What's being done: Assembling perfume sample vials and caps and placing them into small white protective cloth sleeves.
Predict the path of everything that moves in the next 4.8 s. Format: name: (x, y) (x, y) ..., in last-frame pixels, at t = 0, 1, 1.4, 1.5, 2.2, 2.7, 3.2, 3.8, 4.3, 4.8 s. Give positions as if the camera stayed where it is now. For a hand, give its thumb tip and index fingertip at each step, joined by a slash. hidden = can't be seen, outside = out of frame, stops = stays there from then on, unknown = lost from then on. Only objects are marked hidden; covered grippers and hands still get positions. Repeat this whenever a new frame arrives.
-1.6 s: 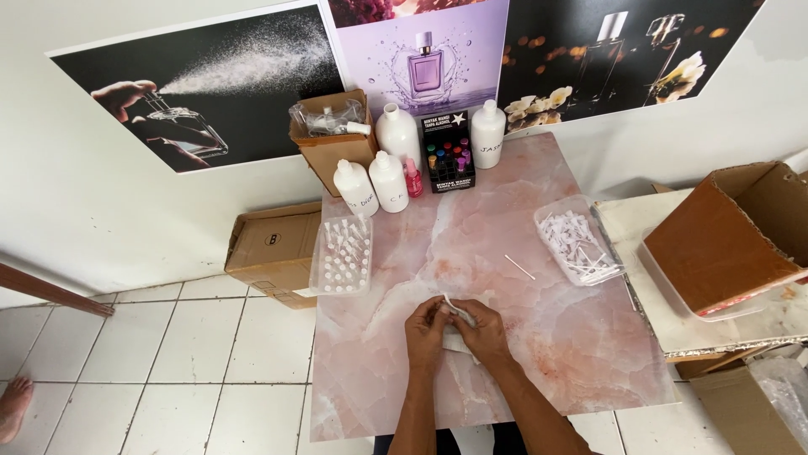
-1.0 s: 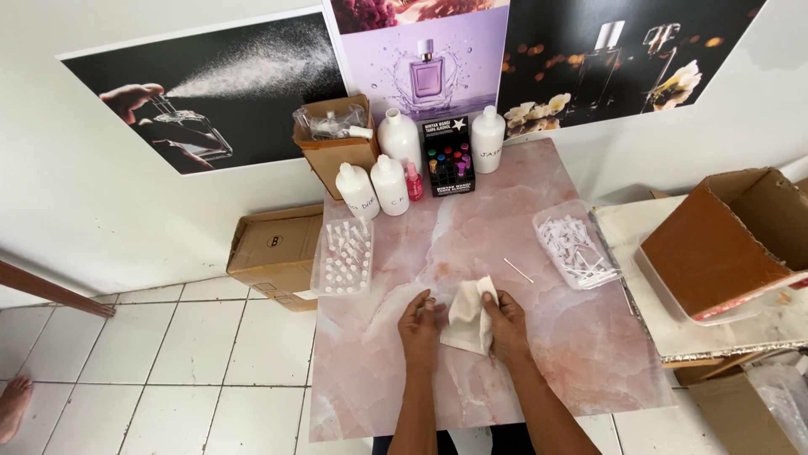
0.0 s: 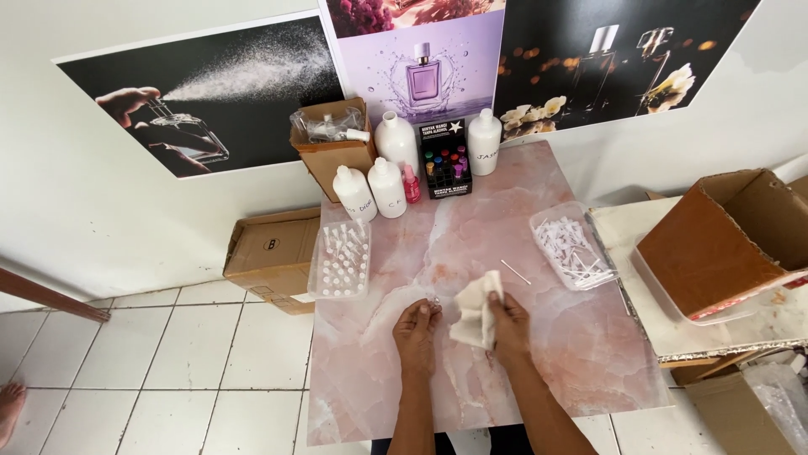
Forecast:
small white cloth: (476, 312) (448, 331) (437, 325) (433, 327) (448, 320) (439, 316) (448, 325) (444, 325) (438, 330) (449, 329)
left hand: (427, 305)/(429, 301) (457, 315)/(446, 312) (453, 315)/(440, 308) (452, 314)/(440, 305) (448, 318)/(450, 309) (443, 322)/(439, 305) (446, 315)/(450, 318) (445, 322)/(449, 318) (448, 329)/(449, 315) (450, 321)/(448, 315)
right hand: (490, 294)/(485, 291) (454, 306)/(454, 303) (442, 306)/(441, 296) (444, 311)/(441, 295) (453, 314)/(449, 301) (447, 322)/(441, 303) (452, 318)/(446, 308) (456, 327)/(446, 315) (454, 332)/(442, 325) (457, 321)/(457, 307)

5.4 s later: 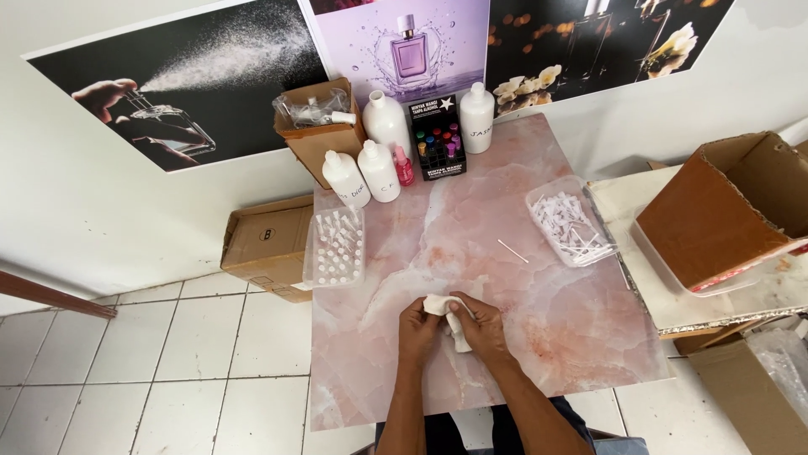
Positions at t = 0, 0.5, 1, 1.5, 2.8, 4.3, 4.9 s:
small white cloth: (448, 316) (450, 311) (441, 313) (445, 308) (443, 321) (450, 334) (442, 328)
left hand: (445, 303)/(447, 301) (444, 305)/(443, 299) (444, 304)/(447, 305) (444, 302)/(447, 302) (408, 306)/(410, 298) (447, 320)/(438, 312) (428, 310)/(429, 308)
right hand: (445, 304)/(443, 293) (453, 304)/(452, 294) (446, 304)/(442, 299) (457, 297)/(450, 295) (457, 304)/(452, 310) (444, 307)/(442, 306) (449, 310)/(441, 304)

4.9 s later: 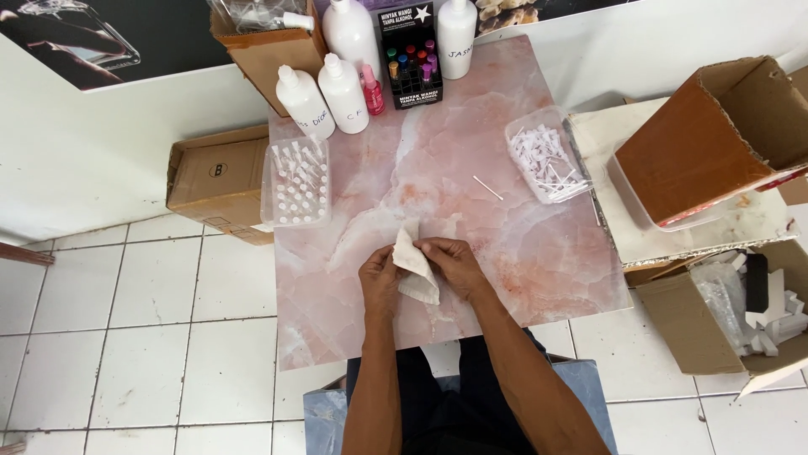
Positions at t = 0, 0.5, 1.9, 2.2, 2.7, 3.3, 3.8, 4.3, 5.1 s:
small white cloth: (414, 265) (414, 263) (422, 257) (424, 259) (428, 249) (413, 235) stops
small clear glass vial: hidden hidden hidden hidden (398, 248) (400, 248) (419, 245) stops
white cotton swab: (487, 187) (487, 187) (487, 187) (487, 187) (487, 187) (487, 187) (487, 187) (471, 205) (433, 229)
left hand: (400, 247)/(401, 246) (420, 257)/(413, 251) (414, 253)/(415, 248) (412, 250)/(411, 246) (397, 252)/(393, 248) (404, 244)/(405, 237) (421, 241)/(417, 229) stops
right hand: (422, 247)/(413, 242) (417, 243)/(414, 242) (417, 255)/(413, 241) (422, 245)/(421, 235) (454, 233)/(453, 223) (437, 250)/(429, 237) (495, 205)/(500, 192) (487, 210)/(486, 210) (452, 221)/(450, 224)

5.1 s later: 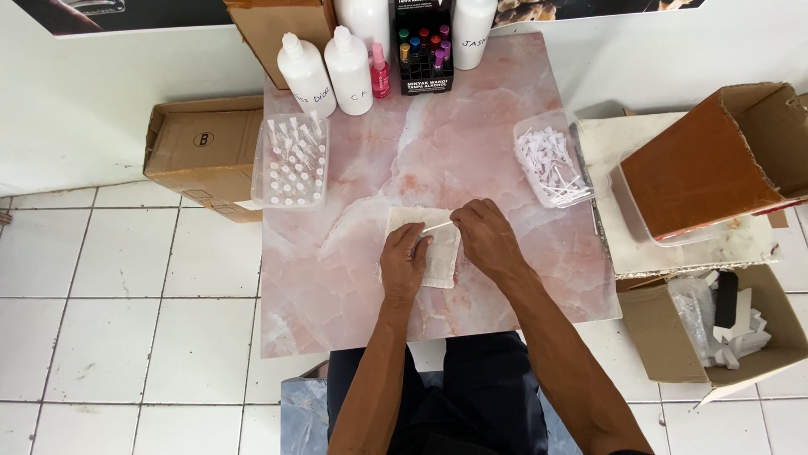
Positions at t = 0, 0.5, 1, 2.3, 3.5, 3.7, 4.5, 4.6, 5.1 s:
white cotton swab: (438, 226) (441, 229) (435, 236) (440, 238) (437, 240) stops
right hand: (458, 219)/(455, 222) (454, 222)/(450, 228) (453, 237)/(449, 239) (453, 236)/(444, 237) (451, 241)/(444, 241) stops

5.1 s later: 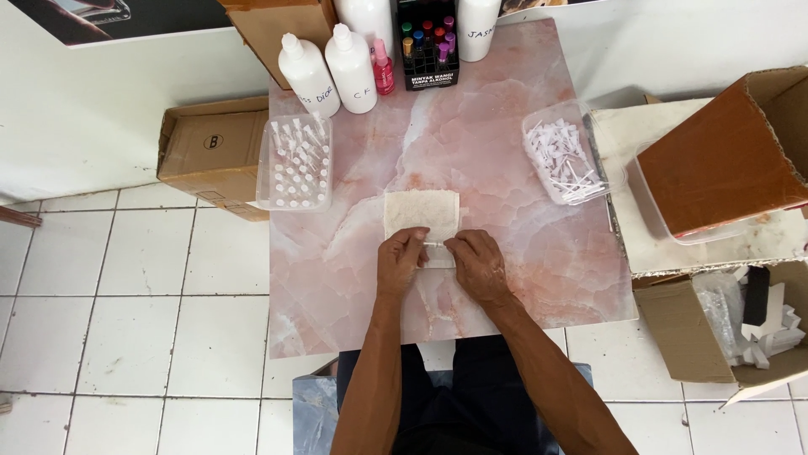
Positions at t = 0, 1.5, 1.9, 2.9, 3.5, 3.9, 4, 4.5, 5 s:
left hand: (422, 230)/(427, 231) (433, 241)/(424, 227) (431, 244)/(421, 225) (434, 248)/(421, 227) stops

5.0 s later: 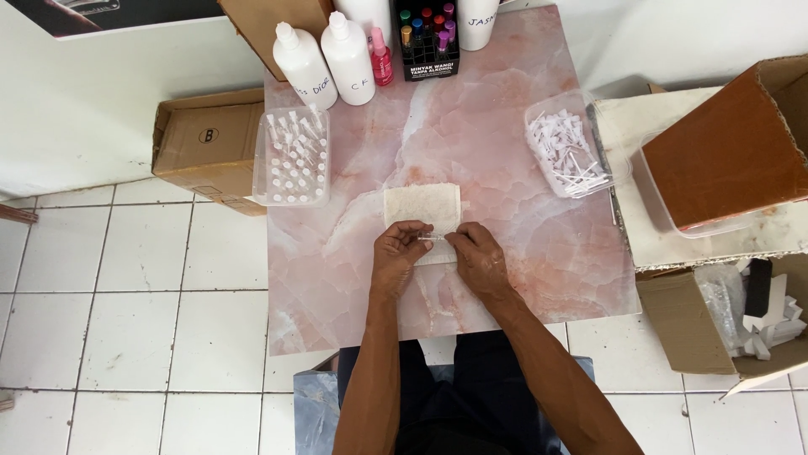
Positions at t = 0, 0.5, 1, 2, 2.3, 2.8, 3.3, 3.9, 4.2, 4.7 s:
left hand: (436, 246)/(424, 226) (435, 244)/(423, 226) (435, 238)/(425, 225) (429, 225)/(431, 227) (418, 228)/(425, 217) (424, 233)/(413, 219) (427, 243)/(413, 224) (435, 244)/(422, 225) (438, 244)/(426, 226) (439, 249)/(428, 233)

